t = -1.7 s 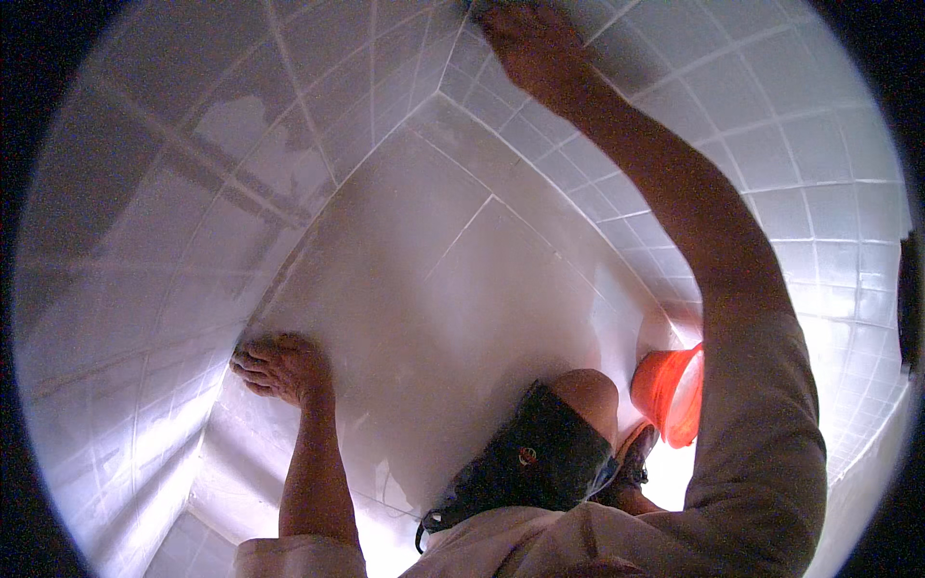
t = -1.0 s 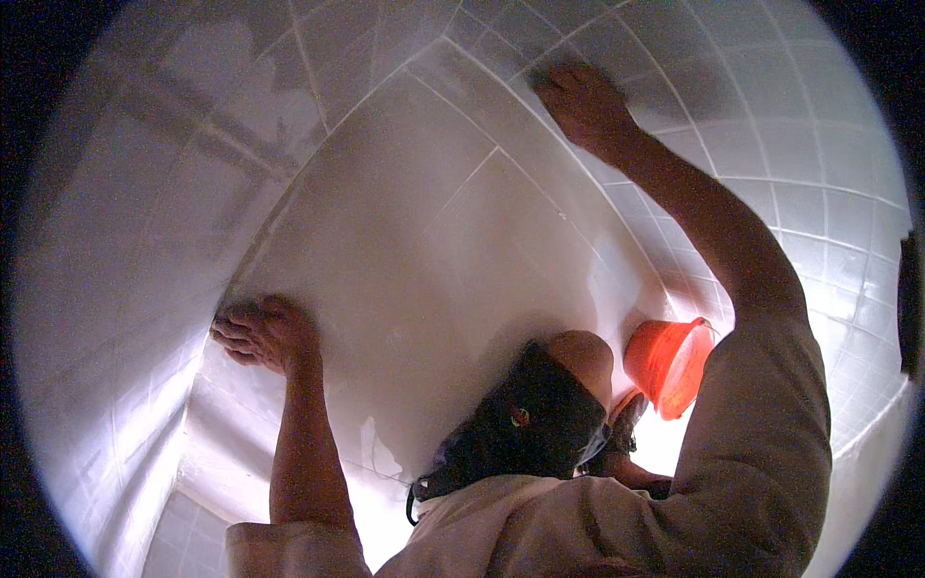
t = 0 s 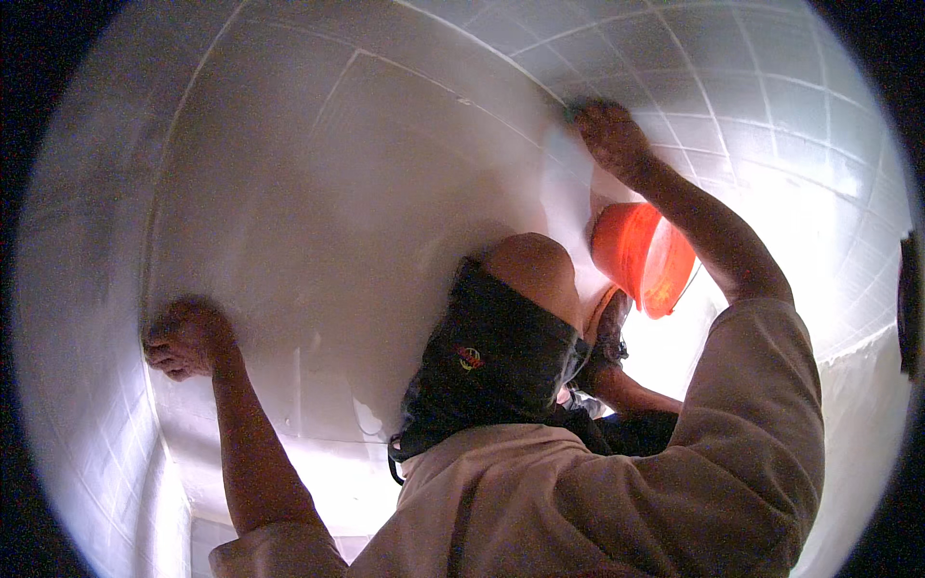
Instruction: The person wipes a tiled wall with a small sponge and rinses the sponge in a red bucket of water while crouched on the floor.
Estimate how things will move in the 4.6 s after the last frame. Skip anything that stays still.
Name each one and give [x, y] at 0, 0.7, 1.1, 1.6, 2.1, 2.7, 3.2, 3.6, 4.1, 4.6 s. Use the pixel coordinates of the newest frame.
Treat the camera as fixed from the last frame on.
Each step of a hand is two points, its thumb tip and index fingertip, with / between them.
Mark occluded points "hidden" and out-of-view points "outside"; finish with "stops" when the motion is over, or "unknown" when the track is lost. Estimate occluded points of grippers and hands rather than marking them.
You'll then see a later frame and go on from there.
small blue-green sponge: [575, 113] hidden hidden [648, 277] [624, 278] [715, 294] [749, 319] [678, 247] outside outside
left hand: [176, 298]/[150, 334] [158, 298]/[147, 326] [151, 307]/[143, 328] [144, 286]/[135, 307] [145, 306]/[137, 326] [156, 288]/[146, 303] [150, 300]/[141, 323] [158, 306]/[144, 331] [170, 299]/[148, 330] [169, 305]/[148, 336]
right hand: [589, 135]/[579, 116] [618, 192]/[619, 191] [596, 225]/[597, 224] [656, 282]/[653, 277] [624, 281]/[625, 273] [714, 294]/[710, 292] [742, 321]/[747, 307] [677, 253]/[677, 237] outside [274, 8]/outside

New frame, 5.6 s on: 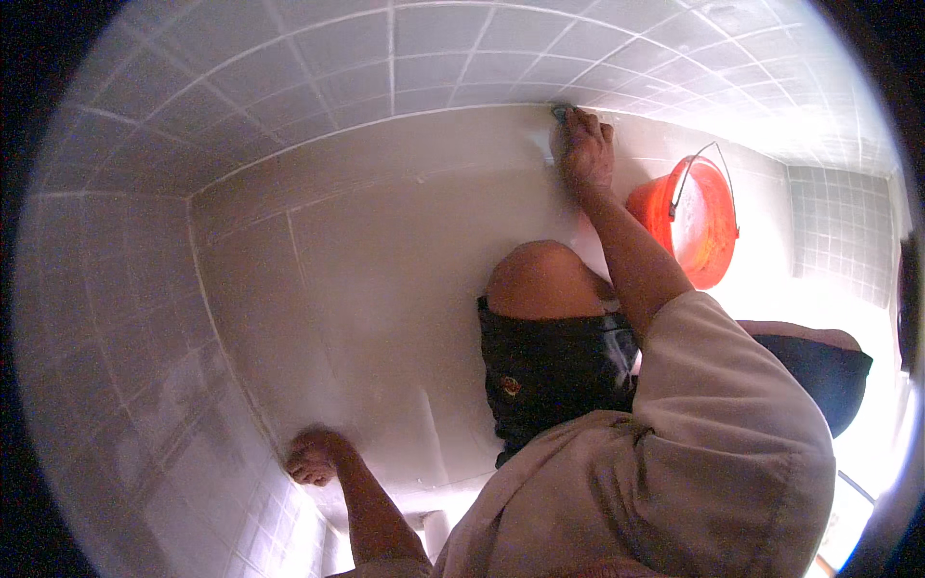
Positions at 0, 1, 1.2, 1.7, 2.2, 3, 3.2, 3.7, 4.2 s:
small blue-green sponge: [564, 114] [604, 121] [573, 114] [557, 157] [397, 158] [340, 142] [294, 152] [208, 185] [205, 205]
right hand: [566, 132]/[563, 109] [584, 131]/[581, 113] [571, 124]/[574, 110] [557, 172]/[549, 157] [431, 148]/[414, 145] [340, 151]/[323, 142] [300, 164]/[291, 151] [219, 194]/[217, 187] [211, 214]/[200, 207]

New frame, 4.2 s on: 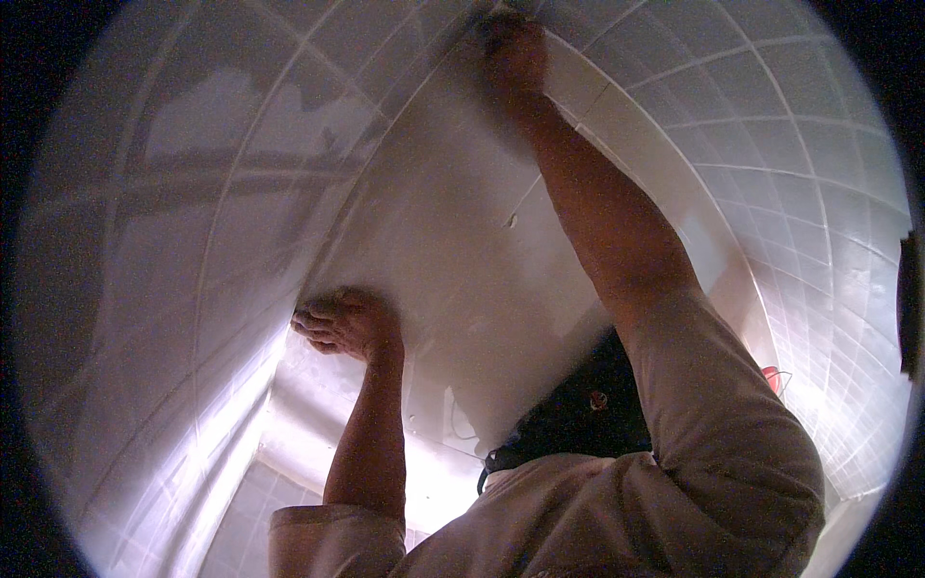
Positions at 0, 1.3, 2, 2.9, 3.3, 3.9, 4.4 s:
small blue-green sponge: [491, 29] [411, 158] [323, 320] [554, 162] [450, 320] [518, 135] [521, 363]
left hand: [340, 288]/[302, 306] [332, 368]/[308, 356] [342, 366]/[313, 355] [339, 361]/[314, 347] [339, 370]/[313, 358] [336, 364]/[306, 352] [335, 354]/[311, 346]
right hand: [488, 40]/[484, 24] [410, 178]/[385, 168] [355, 301]/[330, 301] [542, 178]/[534, 158] [472, 316]/[450, 317] [520, 143]/[506, 125] [526, 366]/[517, 348]

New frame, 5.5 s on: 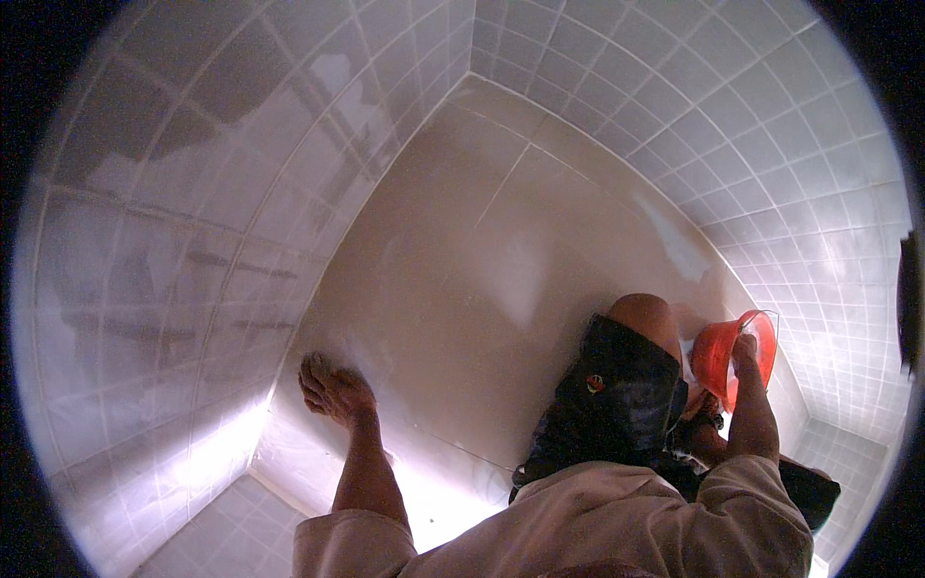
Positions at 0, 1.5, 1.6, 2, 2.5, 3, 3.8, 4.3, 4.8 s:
small blue-green sponge: hidden [547, 135] [538, 123] [481, 105] [433, 116] [399, 149] [567, 117] [363, 329] [743, 256]
left hand: [339, 365]/[316, 353] [334, 367]/[312, 362] [334, 367]/[312, 362] [334, 379]/[311, 372] [337, 380]/[311, 371] [335, 382]/[313, 376] [339, 373]/[311, 363] stops
right hand: [739, 335]/[736, 341] [540, 139]/[544, 132] [529, 130]/[534, 122] [481, 110]/[482, 96] [442, 121]/[442, 116] [404, 157]/[401, 153] [552, 122]/[556, 115] [379, 332]/[361, 331] [742, 257]/[739, 242]

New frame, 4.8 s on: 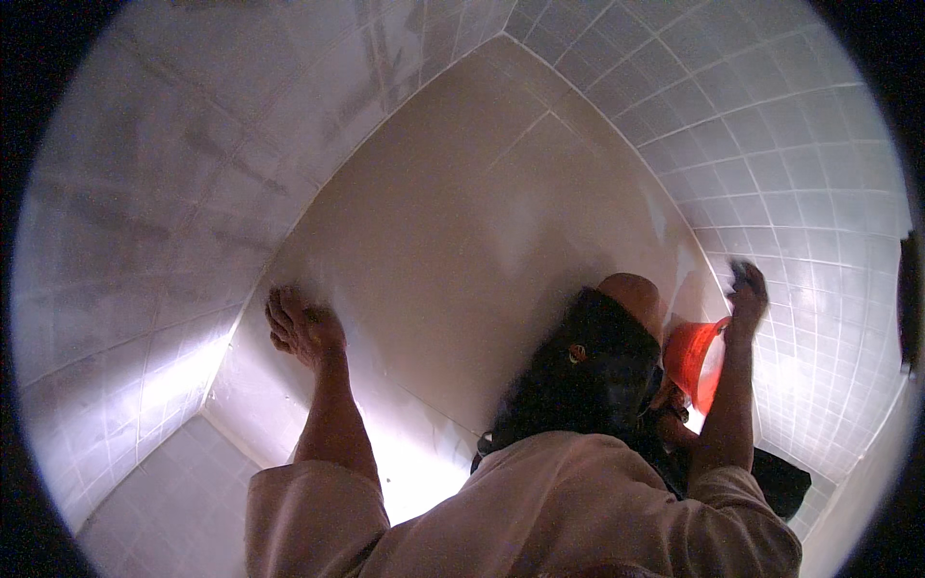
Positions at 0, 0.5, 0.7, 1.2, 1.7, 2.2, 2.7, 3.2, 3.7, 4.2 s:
small blue-green sponge: [739, 272] hidden hidden hidden hidden [761, 339] outside outside hidden hidden
left hand: [311, 303]/[285, 287] [313, 302]/[290, 285] [313, 297]/[287, 287] [313, 303]/[288, 288] [304, 297]/[285, 281] [301, 294]/[280, 280] [315, 301]/[290, 285] [312, 298]/[287, 282] [316, 301]/[290, 287] [300, 312]/[275, 303]
right hand: [738, 272]/[737, 259] [700, 341]/[699, 351] [695, 335]/[696, 343] [708, 335]/[710, 338] [723, 338]/[721, 341] [759, 333]/[768, 319] outside outside unknown

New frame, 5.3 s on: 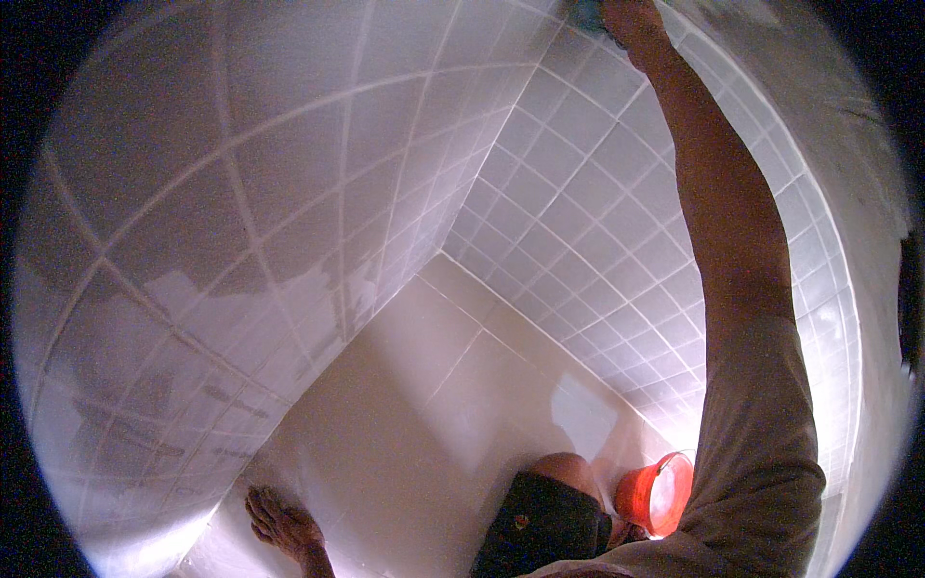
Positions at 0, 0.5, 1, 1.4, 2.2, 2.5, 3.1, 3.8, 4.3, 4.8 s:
small blue-green sponge: [588, 14] [591, 19] [525, 398] [628, 8] [546, 81] [524, 103] [450, 262] [396, 342] [700, 410] hidden
right hand: outside outside [517, 384]/[521, 382] [632, 16]/[636, 1] [603, 21]/[593, 10] [528, 124]/[521, 113] [459, 268]/[452, 254] [401, 353]/[393, 344] [694, 404]/[700, 405] [662, 480]/[661, 481]

